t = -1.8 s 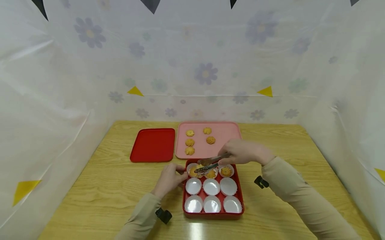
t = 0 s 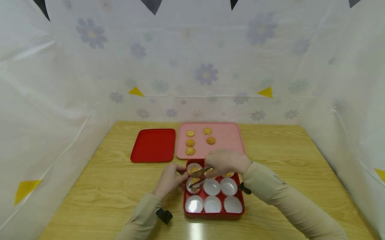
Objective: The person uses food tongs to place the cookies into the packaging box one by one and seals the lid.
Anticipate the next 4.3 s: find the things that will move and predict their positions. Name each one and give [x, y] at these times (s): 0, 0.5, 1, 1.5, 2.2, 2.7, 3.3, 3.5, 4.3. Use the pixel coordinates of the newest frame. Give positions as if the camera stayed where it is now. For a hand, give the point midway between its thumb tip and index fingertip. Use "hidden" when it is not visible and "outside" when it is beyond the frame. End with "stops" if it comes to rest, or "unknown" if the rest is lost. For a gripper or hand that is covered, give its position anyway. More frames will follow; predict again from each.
metal food tongs: [202, 177] [203, 175] [216, 162] [227, 147] [223, 143] stops
right hand: [212, 176] [214, 176] [222, 165] [231, 151] [228, 150] [225, 149] stops

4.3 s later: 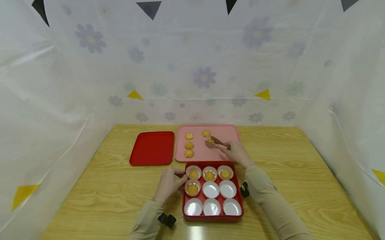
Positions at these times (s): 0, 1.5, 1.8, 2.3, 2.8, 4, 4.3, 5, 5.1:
metal food tongs: [220, 145] [221, 145] [222, 145] [227, 147] [230, 159] [228, 184] stops
golden swirl cookie: [211, 142] [212, 142] [213, 141] [215, 143] [216, 156] [212, 185] [211, 187] stops
right hand: [223, 151] [225, 152] [226, 152] [231, 153] [237, 163] [235, 186] [232, 187] stops

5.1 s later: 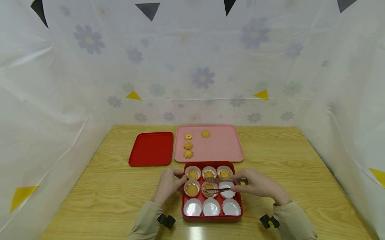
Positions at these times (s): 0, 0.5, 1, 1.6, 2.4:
metal food tongs: [224, 185] [225, 181] [228, 166] [227, 150] [222, 138]
right hand: [230, 186] [232, 182] [234, 170] [233, 155] [227, 139]

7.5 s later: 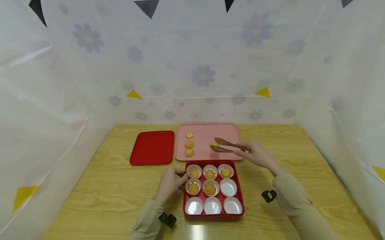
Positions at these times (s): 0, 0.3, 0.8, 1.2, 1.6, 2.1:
metal food tongs: [230, 147] [237, 155] [246, 171] [245, 177] [243, 180] [241, 182]
golden butter cookie: [215, 145] [221, 153] [228, 169] [228, 178] [228, 183] [228, 185]
right hand: [235, 150] [243, 159] [253, 172] [252, 177] [249, 181] [246, 185]

